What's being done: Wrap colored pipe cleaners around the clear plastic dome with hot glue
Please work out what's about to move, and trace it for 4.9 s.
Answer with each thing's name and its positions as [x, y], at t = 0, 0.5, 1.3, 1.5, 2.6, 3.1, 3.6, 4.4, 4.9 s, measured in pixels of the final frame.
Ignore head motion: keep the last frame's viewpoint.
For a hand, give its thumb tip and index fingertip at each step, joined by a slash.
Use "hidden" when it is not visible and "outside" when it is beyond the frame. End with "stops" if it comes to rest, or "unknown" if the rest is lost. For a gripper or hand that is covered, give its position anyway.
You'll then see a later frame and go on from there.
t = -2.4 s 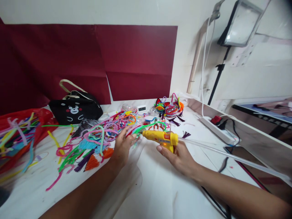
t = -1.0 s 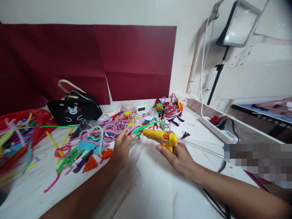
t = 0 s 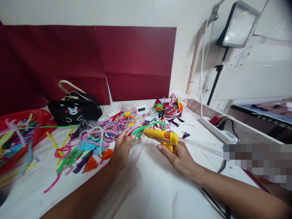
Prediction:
yellow hot glue gun: [163, 136] [163, 136] [163, 138] [163, 138] [163, 138] [164, 134] [162, 151] [166, 157] [166, 157]
clear plastic dome wrapped with pipe cleaners: [136, 133] [136, 133] [136, 134] [136, 134] [136, 134] [130, 131] [129, 131] [139, 135] [142, 136]
left hand: [135, 134]/[132, 126] [135, 134]/[132, 126] [135, 134]/[132, 126] [135, 134]/[132, 126] [135, 135]/[133, 126] [128, 131]/[125, 125] [129, 131]/[127, 123] [142, 139]/[139, 127] [143, 141]/[141, 128]
right hand: [158, 146]/[157, 144] [158, 145]/[157, 143] [158, 147]/[158, 147] [158, 148]/[159, 150] [158, 148]/[158, 147] [158, 142]/[161, 147] [161, 156]/[166, 163] [151, 138]/[152, 132] [155, 135]/[157, 140]

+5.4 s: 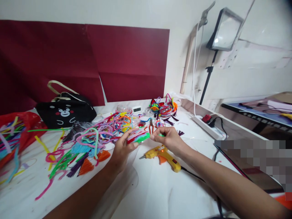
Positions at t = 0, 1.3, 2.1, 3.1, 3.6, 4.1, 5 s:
clear plastic dome wrapped with pipe cleaners: [139, 137] [143, 142] [143, 143] [144, 142] [144, 143] [143, 143] [142, 145]
left hand: [138, 142]/[137, 129] [139, 145]/[142, 133] [139, 145]/[143, 133] [139, 143]/[142, 135] [141, 145]/[142, 134] [138, 144]/[141, 134] [137, 141]/[145, 136]
right hand: [148, 138]/[153, 139] [152, 144]/[157, 142] [152, 145]/[158, 143] [151, 146]/[157, 144] [150, 146]/[156, 144] [151, 146]/[156, 144] [152, 142]/[157, 143]

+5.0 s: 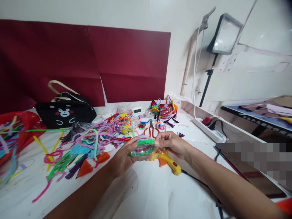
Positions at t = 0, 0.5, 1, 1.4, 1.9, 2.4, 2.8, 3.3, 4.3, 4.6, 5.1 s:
yellow hot glue gun: [162, 158] [162, 158] [162, 158] [162, 158] [162, 158] [162, 158] [162, 158] [162, 158] [160, 155] [162, 153] [174, 127]
clear plastic dome wrapped with pipe cleaners: [143, 147] [143, 148] [143, 149] [143, 149] [143, 149] [142, 148] [143, 148] [141, 140] [134, 141] [131, 139] [132, 139]
left hand: [138, 143]/[146, 138] [138, 144]/[146, 139] [137, 145]/[146, 138] [138, 147]/[146, 135] [139, 148]/[145, 135] [138, 147]/[146, 139] [138, 146]/[145, 138] [139, 144]/[140, 133] [131, 137]/[131, 134] [127, 135]/[129, 133] [127, 136]/[134, 132]
right hand: [154, 144]/[158, 145] [154, 143]/[158, 145] [154, 143]/[158, 144] [154, 143]/[157, 144] [153, 147]/[157, 145] [154, 144]/[157, 144] [154, 143]/[156, 143] [156, 135]/[156, 132] [165, 168]/[170, 166] [167, 159]/[173, 161] [171, 140]/[173, 136]

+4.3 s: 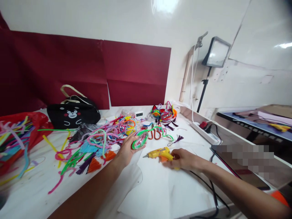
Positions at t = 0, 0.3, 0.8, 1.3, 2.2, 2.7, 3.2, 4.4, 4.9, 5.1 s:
yellow hot glue gun: [163, 153] [165, 150] [176, 127] [173, 136] [171, 141] [171, 142] [171, 145] [172, 142] stops
left hand: [138, 136]/[137, 134] [134, 134]/[135, 133] [134, 135]/[140, 132] [136, 137]/[141, 132] [140, 139]/[144, 130] [141, 140]/[144, 131] [142, 140]/[143, 132] [140, 140]/[143, 130] stops
right hand: [167, 164]/[171, 163] [169, 155]/[175, 158] [173, 138]/[175, 135] [170, 146]/[168, 140] [169, 151]/[165, 148] [169, 152]/[166, 152] [169, 155]/[167, 153] [170, 151]/[168, 152] stops

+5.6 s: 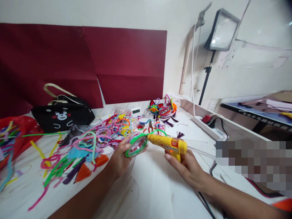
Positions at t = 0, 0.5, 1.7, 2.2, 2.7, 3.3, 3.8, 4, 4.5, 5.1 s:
yellow hot glue gun: [170, 144] [170, 142] [169, 145] [170, 143] [171, 141] [158, 164] [160, 167] stops
clear plastic dome wrapped with pipe cleaners: [136, 145] [136, 144] [137, 145] [136, 144] [134, 143] [128, 138] [132, 141] [133, 141] [138, 142] [139, 145]
left hand: [130, 144]/[136, 131] [128, 142]/[134, 129] [132, 144]/[139, 134] [129, 143]/[135, 130] [126, 141]/[132, 128] [122, 137]/[125, 125] [127, 144]/[131, 129] [129, 146]/[132, 130] [132, 149]/[137, 132] [132, 153]/[138, 134]
right hand: [167, 156]/[164, 155] [167, 153]/[166, 153] [167, 157]/[165, 157] [167, 154]/[165, 153] [167, 152]/[166, 151] [162, 161]/[165, 164] [151, 134]/[151, 130] [151, 133]/[153, 139] [149, 138]/[153, 139] [151, 141]/[154, 142]

